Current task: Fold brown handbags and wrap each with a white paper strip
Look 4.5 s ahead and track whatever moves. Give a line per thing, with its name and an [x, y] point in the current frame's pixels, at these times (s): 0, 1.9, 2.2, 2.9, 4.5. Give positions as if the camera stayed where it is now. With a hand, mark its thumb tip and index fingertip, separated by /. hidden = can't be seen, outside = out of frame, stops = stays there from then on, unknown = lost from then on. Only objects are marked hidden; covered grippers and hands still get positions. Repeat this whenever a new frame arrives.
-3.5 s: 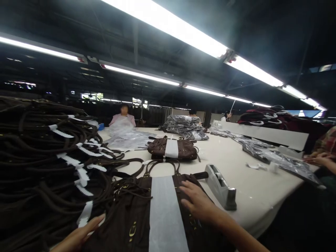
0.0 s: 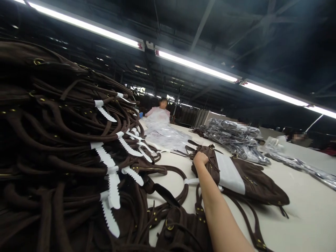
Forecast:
brown handbag with white paper strip: [202, 241] [202, 241] [202, 241] [202, 241] outside
right hand: [194, 157]/[198, 156] [187, 162]/[189, 160] [192, 164]/[200, 158] [193, 161]/[192, 159] unknown

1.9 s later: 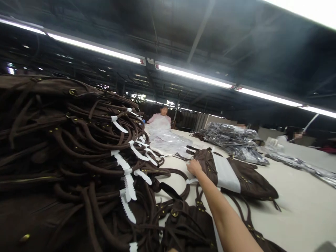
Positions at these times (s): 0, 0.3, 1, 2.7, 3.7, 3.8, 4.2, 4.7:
brown handbag with white paper strip: [205, 238] [205, 238] [205, 238] outside outside outside outside outside
right hand: [188, 164]/[189, 162] [192, 166]/[200, 161] [192, 163]/[192, 162] outside outside outside outside outside

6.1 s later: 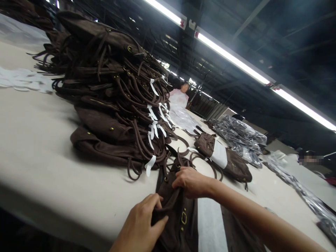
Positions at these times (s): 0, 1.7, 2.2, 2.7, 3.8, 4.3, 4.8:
brown handbag with white paper strip: [211, 225] [211, 218] [209, 214] [211, 220] [221, 241] [208, 218] [221, 217]
left hand: [160, 217]/[162, 208] [148, 212]/[154, 204] unknown
right hand: [183, 190]/[179, 194] [167, 168]/[171, 166] [168, 159]/[172, 169] [164, 159]/[168, 164] [281, 243]/[268, 234] outside outside

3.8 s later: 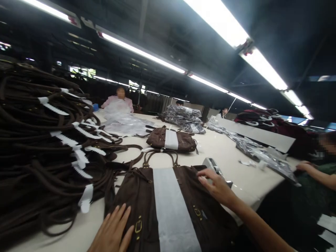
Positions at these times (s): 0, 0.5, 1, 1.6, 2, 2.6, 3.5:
brown handbag with white paper strip: [172, 209] [165, 200] [160, 194] [165, 193] [158, 195] [146, 198] [146, 203]
right hand: [201, 178]/[197, 178] [233, 229]/[220, 219] [214, 233]/[198, 236] [198, 224]/[190, 214] [200, 205]/[197, 196] [187, 182]/[186, 183] [193, 173]/[198, 175]

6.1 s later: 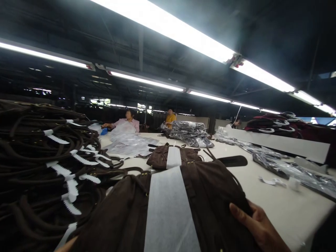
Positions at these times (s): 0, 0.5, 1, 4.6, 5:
brown handbag with white paper strip: [169, 210] [176, 142] [175, 154] stops
brown handbag: [26, 112] hidden hidden outside outside
right hand: [231, 204]/[221, 197] [196, 128]/[199, 129] [191, 151]/[194, 154] unknown

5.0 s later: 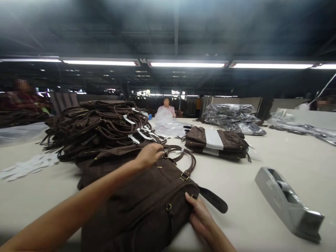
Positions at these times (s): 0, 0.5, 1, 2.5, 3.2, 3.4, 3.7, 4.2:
brown handbag: [136, 200] [178, 211] [204, 221] [201, 196] [201, 189] [198, 186] [197, 185] [203, 190]
left hand: [165, 155]/[164, 154] [147, 192]/[143, 175] [157, 181]/[156, 173] [160, 209]/[169, 193] [172, 208]/[175, 197] [173, 210]/[174, 199] [176, 212]/[169, 211] [186, 193]/[181, 188]
right hand: [186, 192]/[182, 190] [217, 170]/[217, 173] [242, 186]/[242, 179] [257, 231]/[257, 220] [260, 188]/[268, 197] [258, 178]/[259, 183] [254, 172]/[260, 179] [263, 213]/[256, 201]

